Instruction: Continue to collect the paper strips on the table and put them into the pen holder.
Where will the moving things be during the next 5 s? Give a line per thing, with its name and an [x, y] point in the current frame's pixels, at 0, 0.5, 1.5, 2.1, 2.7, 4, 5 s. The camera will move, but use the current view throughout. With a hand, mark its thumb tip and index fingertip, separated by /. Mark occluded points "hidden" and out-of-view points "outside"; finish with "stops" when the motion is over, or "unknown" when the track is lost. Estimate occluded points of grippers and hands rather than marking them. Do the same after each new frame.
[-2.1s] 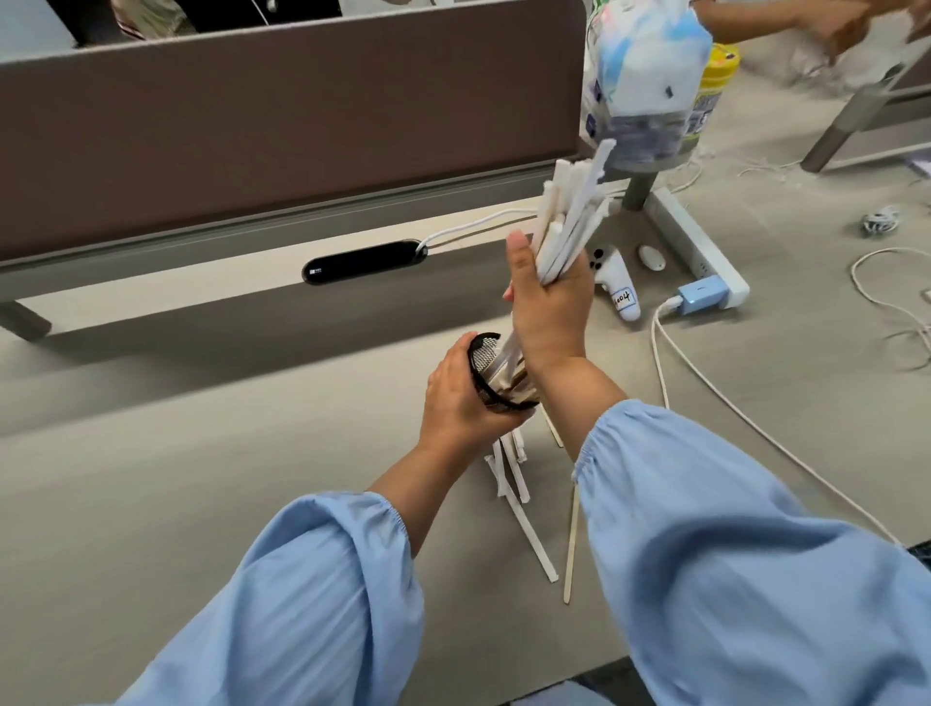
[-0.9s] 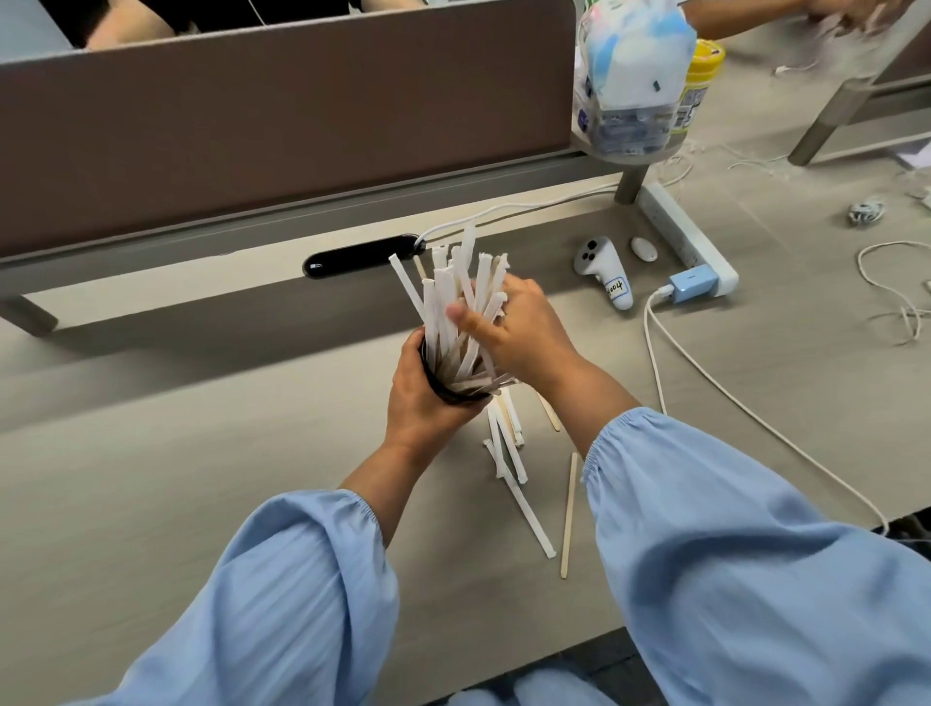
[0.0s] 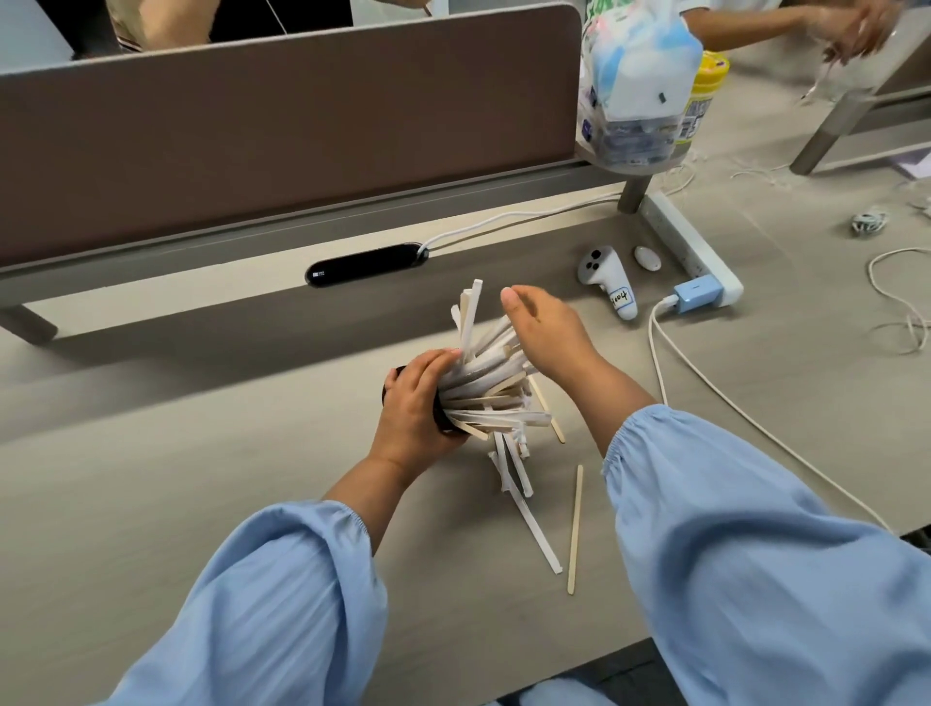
black mesh pen holder: [429, 397] [426, 394] [439, 380] [425, 387] [454, 369] [452, 423] [412, 426]
large bundle of paper strips: [487, 376] [489, 390] [477, 364] [479, 387] [476, 358] [481, 405] [438, 406]
small bunch of paper strips: [514, 460] [514, 460] [514, 460] [514, 460] [514, 460] [514, 460] [515, 435]
wooden stir stick: [575, 530] [575, 530] [575, 530] [575, 530] [575, 530] [576, 526] [540, 441]
left hand: [477, 423]/[458, 350] [465, 435]/[459, 353] [474, 402]/[446, 330] [461, 416]/[456, 348] [488, 400]/[440, 327] [492, 453]/[436, 383] [449, 452]/[394, 385]
right hand: [503, 292]/[511, 288] [490, 281]/[479, 308] [499, 286]/[499, 274] [499, 282]/[494, 249] [480, 302]/[466, 304] [566, 498]/[577, 496] [519, 456]/[531, 456]

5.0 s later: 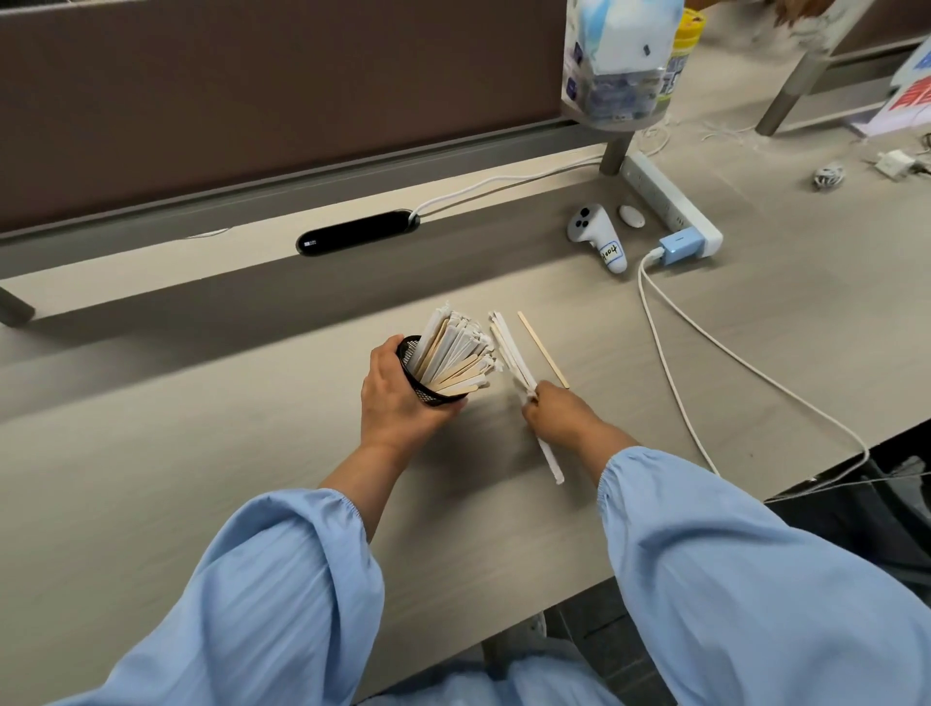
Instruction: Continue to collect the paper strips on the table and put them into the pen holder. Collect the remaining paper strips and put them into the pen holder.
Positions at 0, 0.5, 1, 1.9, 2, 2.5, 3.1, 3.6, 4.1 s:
black mesh pen holder: [428, 374] [432, 343] [433, 322] [425, 324] [425, 324] [430, 324] [441, 328] [454, 319] [450, 319]
large bundle of paper strips: [451, 354] [455, 323] [451, 299] [442, 298] [442, 298] [448, 298] [470, 310] stops
small bunch of paper strips: [524, 381] [519, 373] [508, 373] [513, 344] [515, 340] [509, 359] [561, 197] [487, 260] [470, 290]
wooden stir stick: [553, 378] [534, 341] hidden hidden hidden hidden hidden hidden hidden
wooden stir stick: [543, 349] [537, 330] hidden hidden hidden hidden hidden hidden hidden
single white paper strip: hidden hidden hidden hidden hidden hidden hidden [465, 204] [468, 323]
left hand: [466, 397]/[407, 336] [471, 363]/[410, 310] [469, 339]/[405, 290] [466, 339]/[397, 293] [465, 338]/[395, 293] [468, 337]/[400, 292] [484, 345]/[431, 292] [504, 334]/[437, 287] [500, 339]/[435, 276]
right hand: [529, 400]/[538, 402] [524, 364]/[537, 378] [500, 366]/[520, 342] [528, 342]/[531, 334] [529, 343]/[534, 333] [522, 358]/[526, 360] [554, 137]/[544, 177] [447, 225]/[451, 239] [464, 232]/[446, 225]

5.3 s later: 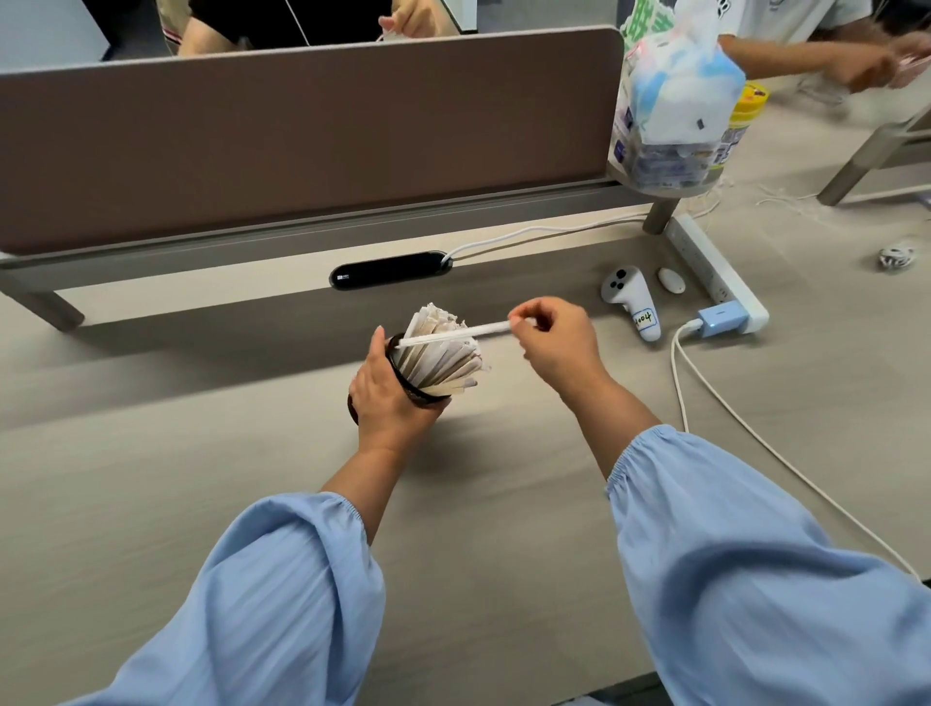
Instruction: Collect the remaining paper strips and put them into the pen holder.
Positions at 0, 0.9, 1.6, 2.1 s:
black mesh pen holder: [412, 377] [235, 393] [80, 386] [71, 354]
large bundle of paper strips: [439, 354] [248, 354] [75, 345] [66, 313]
left hand: [450, 393]/[379, 330] [287, 390]/[194, 366] [66, 408]/[41, 364] [57, 362]/[33, 334]
right hand: [513, 319]/[506, 322] [327, 341]/[302, 303] [80, 395]/[96, 357] [69, 364]/[85, 340]

